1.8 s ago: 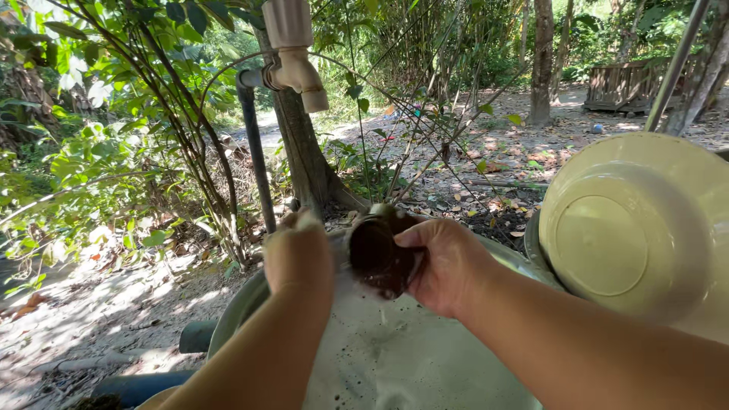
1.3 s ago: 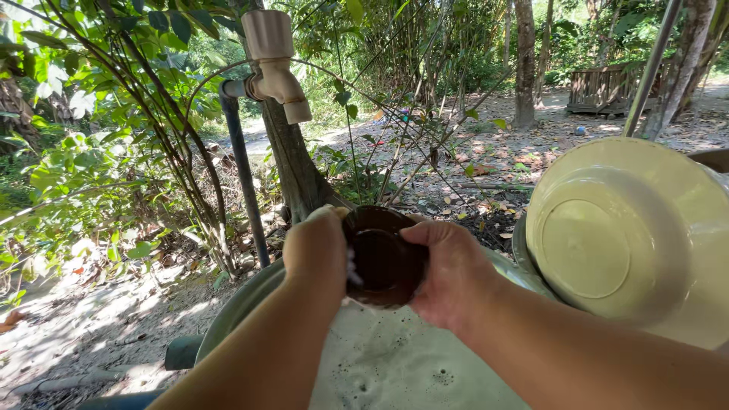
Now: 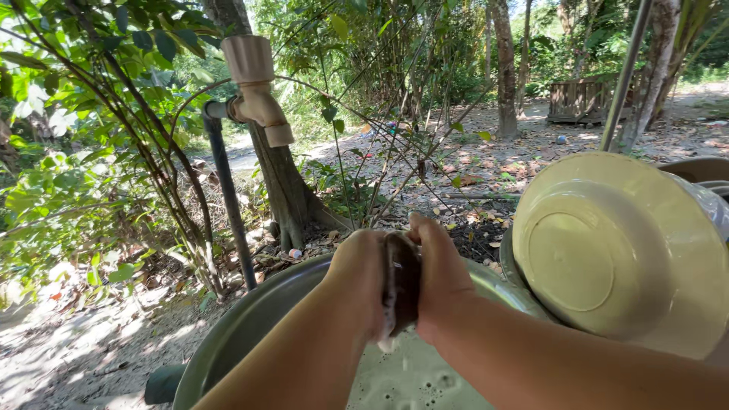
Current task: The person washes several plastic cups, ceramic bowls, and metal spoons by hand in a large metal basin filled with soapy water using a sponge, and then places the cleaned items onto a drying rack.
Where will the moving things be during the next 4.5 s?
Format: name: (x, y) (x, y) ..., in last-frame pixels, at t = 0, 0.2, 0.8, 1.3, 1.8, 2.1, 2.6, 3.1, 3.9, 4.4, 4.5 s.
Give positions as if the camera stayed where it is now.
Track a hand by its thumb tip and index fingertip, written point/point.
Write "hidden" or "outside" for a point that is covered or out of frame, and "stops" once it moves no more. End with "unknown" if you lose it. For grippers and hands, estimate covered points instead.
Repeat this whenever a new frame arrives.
small dark brown bowl: (401, 281) (442, 262) (658, 157) outside hidden hidden hidden hidden hidden hidden hidden
yellow sponge: hidden hidden (577, 150) (692, 162) (690, 162) (641, 169) (630, 185) (618, 197) (341, 256) (296, 283) (299, 277)
left hand: (388, 238)/(414, 249) (423, 220)/(448, 244) (603, 137)/(567, 155) (726, 166)/(681, 164) (723, 171)/(686, 168) (677, 166)/(661, 168) (660, 184)/(651, 188) (652, 192)/(645, 200) (359, 250)/(349, 254) (310, 279)/(288, 279) (311, 275)/(295, 279)
right hand: (421, 222)/(404, 238) (450, 221)/(438, 225) outside/(719, 127) outside (672, 237)/(685, 207) (719, 271)/(706, 246) outside outside (453, 322)/(430, 304) (394, 355)/(418, 344) (384, 359)/(405, 358)

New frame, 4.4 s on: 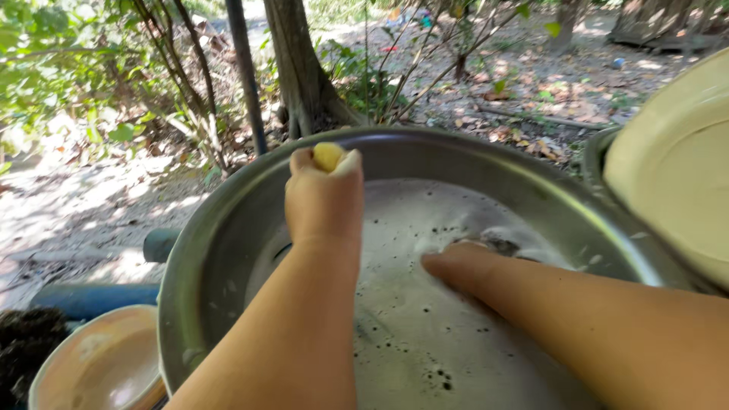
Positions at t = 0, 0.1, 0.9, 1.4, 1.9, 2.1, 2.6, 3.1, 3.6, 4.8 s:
yellow sponge: (328, 156) (334, 148) (313, 151) (363, 154) (356, 152) (376, 157) (350, 172) (372, 168) (387, 202) (402, 191)
bunch of metal spoons: hidden hidden (378, 260) (421, 231) (413, 229) (417, 254) (408, 258) (427, 263) (456, 208) (462, 199)
left hand: (350, 153)/(317, 151) (353, 147)/(327, 152) (333, 146)/(306, 149) (371, 147)/(374, 147) (341, 142)/(357, 164) (362, 138)/(370, 131) (338, 158)/(358, 167) (372, 130)/(387, 163) (370, 161)/(383, 167) (431, 177)/(437, 195)
right hand: (423, 263)/(448, 257) (411, 266)/(430, 269) (408, 280)/(417, 269) (399, 224)/(386, 224) (379, 220)/(365, 238) (388, 226)/(373, 248) (381, 274)/(396, 293) (389, 273)/(392, 312) (422, 191)/(433, 210) (467, 162)/(444, 169)

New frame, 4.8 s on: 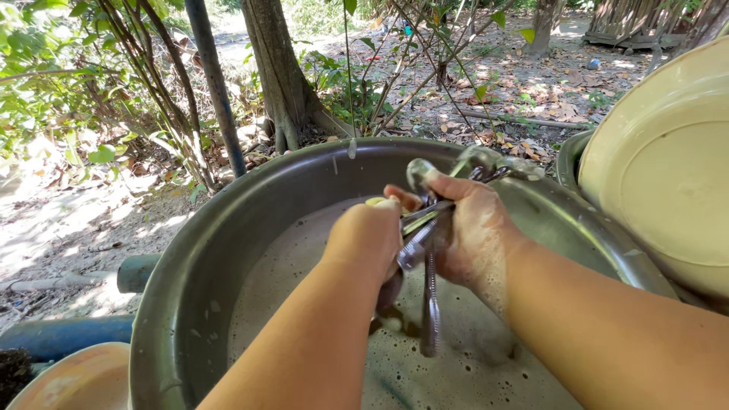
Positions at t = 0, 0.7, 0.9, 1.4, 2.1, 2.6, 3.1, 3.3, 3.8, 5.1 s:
yellow sponge: (377, 205) (335, 212) (348, 217) (350, 188) (346, 202) (341, 166) (411, 202) (408, 215) (359, 208) (317, 195)
bunch of metal spoons: (439, 211) (467, 207) (430, 223) (422, 242) (411, 260) (408, 237) (449, 204) (465, 199) (465, 189) (403, 266)
left hand: (405, 189)/(414, 207) (348, 204)/(335, 223) (353, 225)/(335, 243) (355, 195)/(337, 208) (328, 169)/(348, 170) (350, 174)/(350, 144) (413, 186)/(431, 206) (419, 204)/(422, 231) (373, 214)/(362, 243) (291, 162)/(304, 166)
right hand: (441, 172)/(418, 180) (444, 186)/(437, 192) (408, 219)/(411, 224) (402, 242)/(405, 254) (381, 241)/(391, 287) (380, 204)/(387, 243) (445, 169)/(441, 187) (478, 166)/(466, 181) (466, 158)/(464, 169) (374, 288)/(377, 300)

